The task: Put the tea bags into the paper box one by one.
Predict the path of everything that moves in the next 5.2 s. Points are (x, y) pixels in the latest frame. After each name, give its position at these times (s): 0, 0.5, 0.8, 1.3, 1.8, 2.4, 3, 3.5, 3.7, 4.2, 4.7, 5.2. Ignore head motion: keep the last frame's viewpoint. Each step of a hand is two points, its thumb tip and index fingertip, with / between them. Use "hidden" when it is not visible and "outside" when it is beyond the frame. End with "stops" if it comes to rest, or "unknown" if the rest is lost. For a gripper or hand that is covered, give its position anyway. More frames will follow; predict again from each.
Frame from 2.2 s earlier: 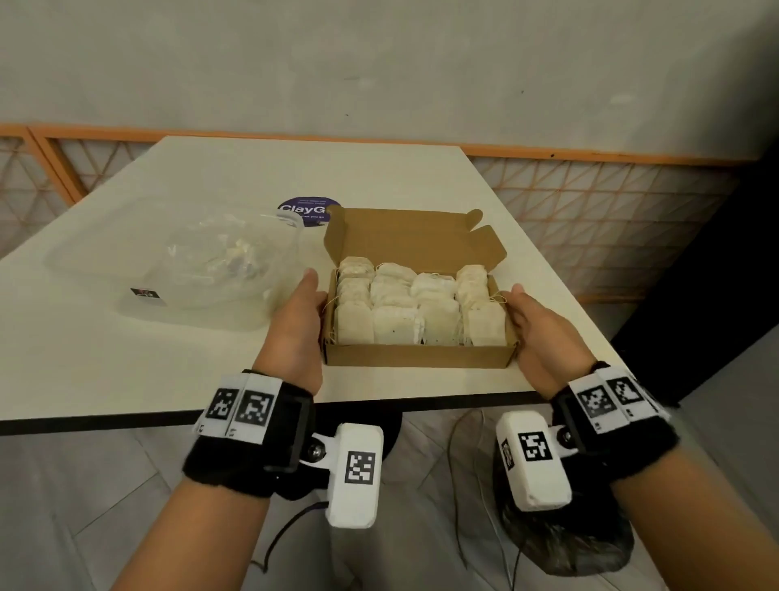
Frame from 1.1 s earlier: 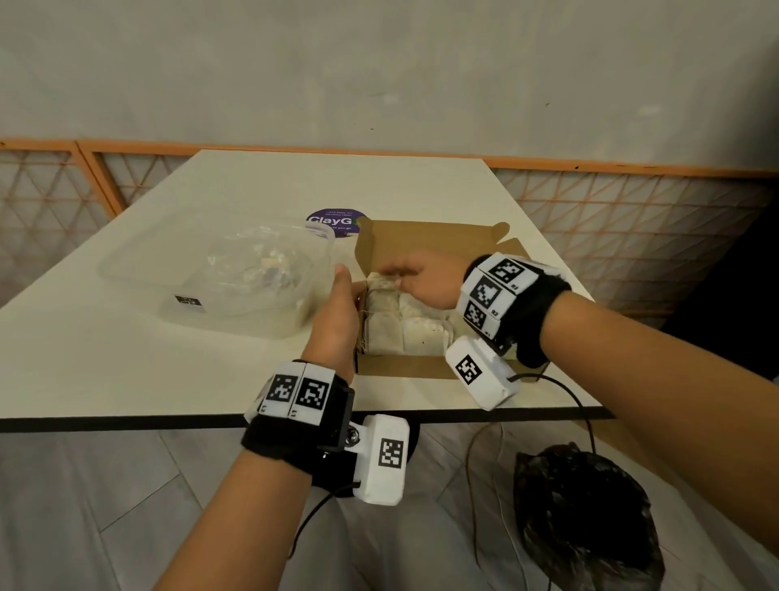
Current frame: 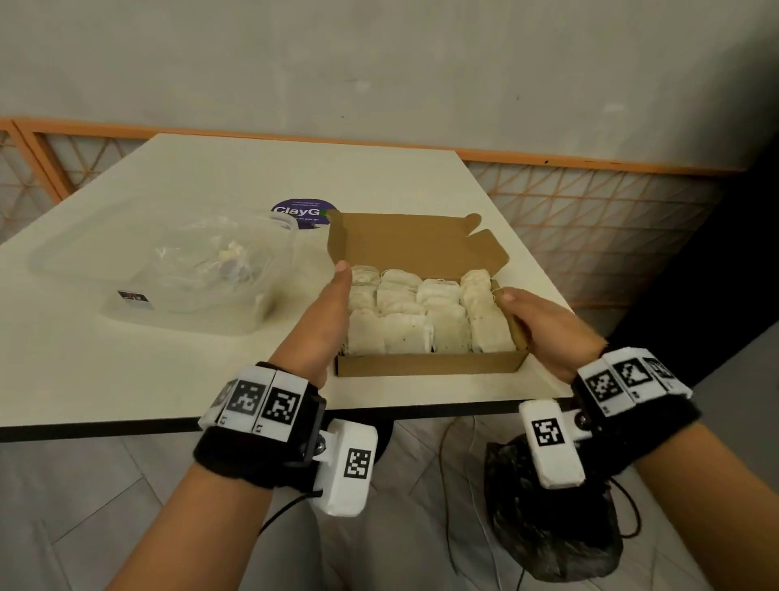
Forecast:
clear plastic bag: (204, 262) (204, 262) (204, 262) (204, 262) (204, 262) (196, 260) (140, 229) (191, 236) (187, 227) (186, 237) (150, 230) (176, 242)
clear plastic tub: (174, 266) (174, 266) (174, 266) (174, 266) (174, 266) (172, 272) (162, 287) (163, 253) (160, 272) stops
bunch of tea bags: (229, 261) (229, 261) (229, 261) (229, 261) (229, 261) (214, 259) (156, 213) (198, 219) (200, 214) (209, 219) (192, 213) (214, 217)
left hand: (343, 257)/(371, 278) (331, 260)/(375, 281) (294, 250)/(320, 260) (309, 219)/(345, 229) (154, 207)/(138, 215) (181, 224)/(172, 231) (95, 204)/(106, 208) (147, 197)/(157, 205) (173, 194)/(202, 207) (176, 208)/(207, 212) (168, 186)/(208, 194) (181, 199)/(216, 206)
right hand: (499, 297)/(482, 297) (485, 281)/(475, 278) (530, 249)/(510, 256) (486, 286)/(468, 338) (279, 237)/(273, 235) (246, 223)/(234, 212) (228, 307)/(259, 307) (213, 161)/(219, 177) (203, 206)/(211, 203) (229, 207)/(228, 209) (191, 245)/(169, 183) (204, 239)/(181, 189)

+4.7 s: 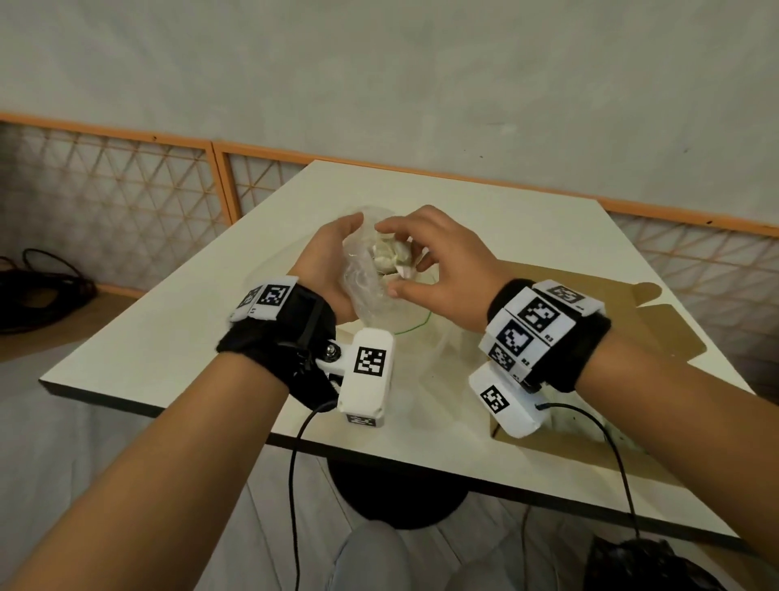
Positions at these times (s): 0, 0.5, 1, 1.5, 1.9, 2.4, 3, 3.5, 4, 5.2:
clear plastic bag: (371, 274) (380, 284) (379, 274) (366, 270) (356, 304) stops
bunch of tea bags: (391, 256) (402, 259) (446, 238) (458, 249) (540, 284) (701, 383) (576, 358) (587, 370) (580, 375) (561, 349)
white tea bag: hidden hidden hidden hidden hidden hidden hidden (641, 333) (655, 378) (639, 429)
left hand: (368, 225)/(414, 242) (376, 239)/(401, 248) (368, 248)/(386, 239) (363, 255)/(378, 237) (347, 205)/(281, 195) (564, 272)/(573, 273) (579, 313)/(602, 330) (612, 349)/(621, 350) (618, 353)/(613, 353) (581, 321)/(577, 321)
right hand: (386, 286)/(378, 226) (394, 280)/(384, 231) (437, 230)/(443, 217) (450, 238)/(443, 236) (536, 269)/(518, 265) (713, 365)/(661, 348) (600, 366)/(594, 299) (619, 345)/(641, 271) (636, 376)/(634, 354) (608, 404)/(608, 388)

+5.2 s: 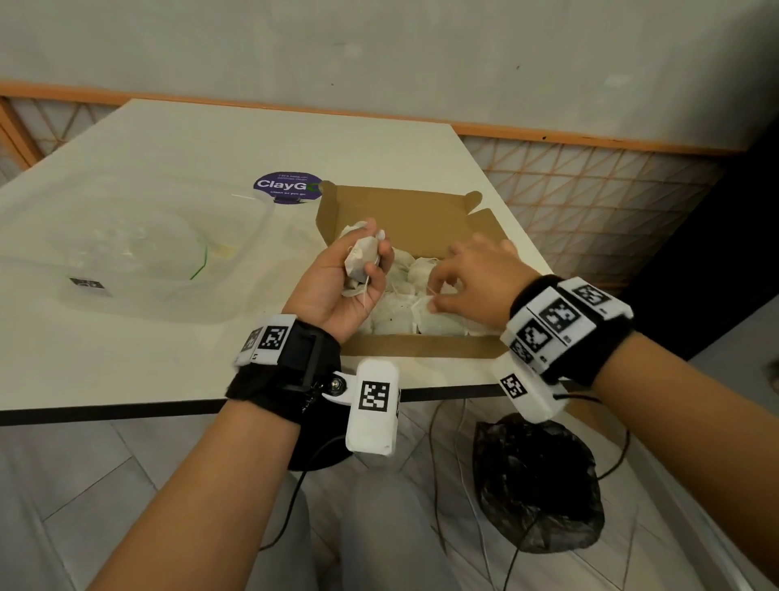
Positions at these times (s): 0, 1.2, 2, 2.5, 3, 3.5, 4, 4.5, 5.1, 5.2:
bunch of tea bags: (362, 256) (370, 257) (365, 256) (365, 265) (374, 275) (378, 265) (373, 269) (357, 242) (359, 247) (364, 248)
white tea bag: hidden (469, 259) (485, 315) hidden hidden hidden hidden (479, 310) stops
white tea bag: hidden hidden hidden hidden (393, 257) (397, 261) (387, 245) (438, 273) (437, 312) (437, 313)
left hand: (376, 225)/(374, 226) (368, 224)/(381, 228) (364, 221)/(381, 229) (361, 225)/(416, 230) (369, 232)/(403, 239) (390, 236)/(409, 244) (380, 246)/(393, 242) (354, 210)/(362, 229) (348, 218)/(367, 231) (349, 224)/(369, 231)
right hand: (422, 300)/(425, 287) (475, 242)/(471, 236) (483, 329)/(474, 320) (363, 267)/(380, 245) (409, 255)/(414, 237) (381, 288)/(396, 242) (421, 277)/(389, 222) (440, 258)/(440, 258) (436, 302)/(442, 268) (425, 279)/(432, 251)

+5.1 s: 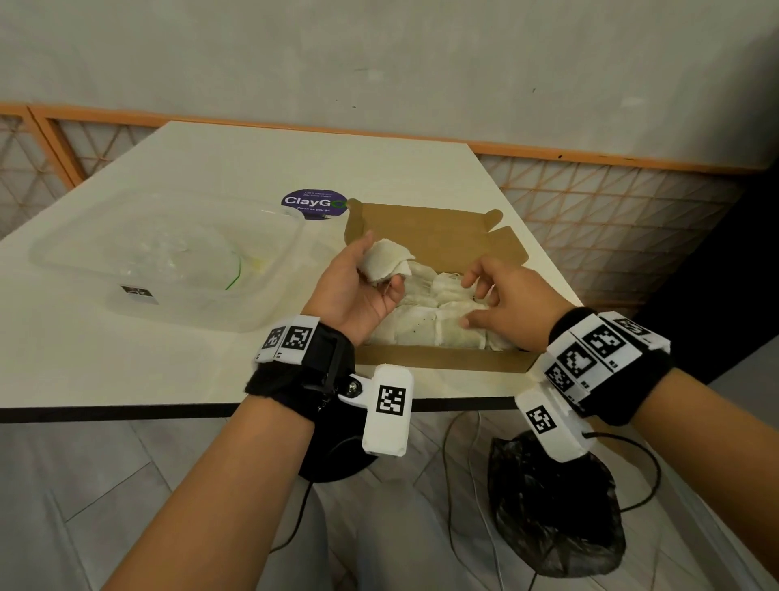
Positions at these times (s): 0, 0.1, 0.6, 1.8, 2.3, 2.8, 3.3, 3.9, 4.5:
bunch of tea bags: (385, 261) (389, 263) (402, 271) (394, 265) (379, 255) (402, 255) (401, 275) (404, 284) hidden
white tea bag: hidden hidden (405, 256) (440, 272) (415, 326) stops
white tea bag: hidden hidden hidden hidden hidden hidden (442, 250) (465, 269) (464, 298)
left hand: (376, 234)/(393, 246) (376, 240)/(395, 246) (402, 254)/(414, 246) (403, 261)/(404, 235) (384, 251)/(382, 224) (393, 250)/(398, 223) (419, 249)/(420, 240) (430, 254)/(422, 258) (402, 280)/(404, 241)
right hand: (458, 315)/(464, 283) (447, 292)/(455, 266) (409, 246)/(414, 238) (442, 270)/(438, 258) (412, 327)/(406, 317) (414, 225)/(424, 245) (431, 249)/(448, 244) (455, 252)/(452, 244) (440, 285)/(442, 253)

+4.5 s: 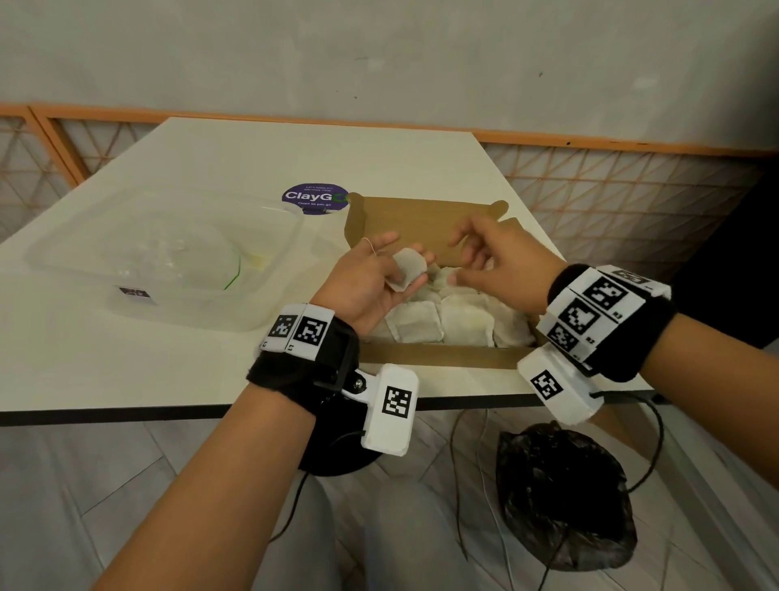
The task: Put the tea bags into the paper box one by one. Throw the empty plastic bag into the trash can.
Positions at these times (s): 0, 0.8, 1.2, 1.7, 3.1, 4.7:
clear plastic tub: (170, 257) (170, 257) (170, 257) (170, 257) (156, 254) (228, 268)
white tea bag: (407, 268) (438, 273) (389, 315) (378, 320) (378, 320) hidden
left hand: (404, 276)/(405, 235) (425, 248)/(431, 242) (359, 245)/(364, 224) (345, 269)/(355, 260) (312, 237)/(296, 208) (112, 269)/(126, 246)
right hand: (443, 280)/(445, 247) (432, 247)/(438, 239) (384, 294)/(385, 290) (404, 315)/(400, 319) (533, 306)/(523, 283) (239, 302)/(258, 292)

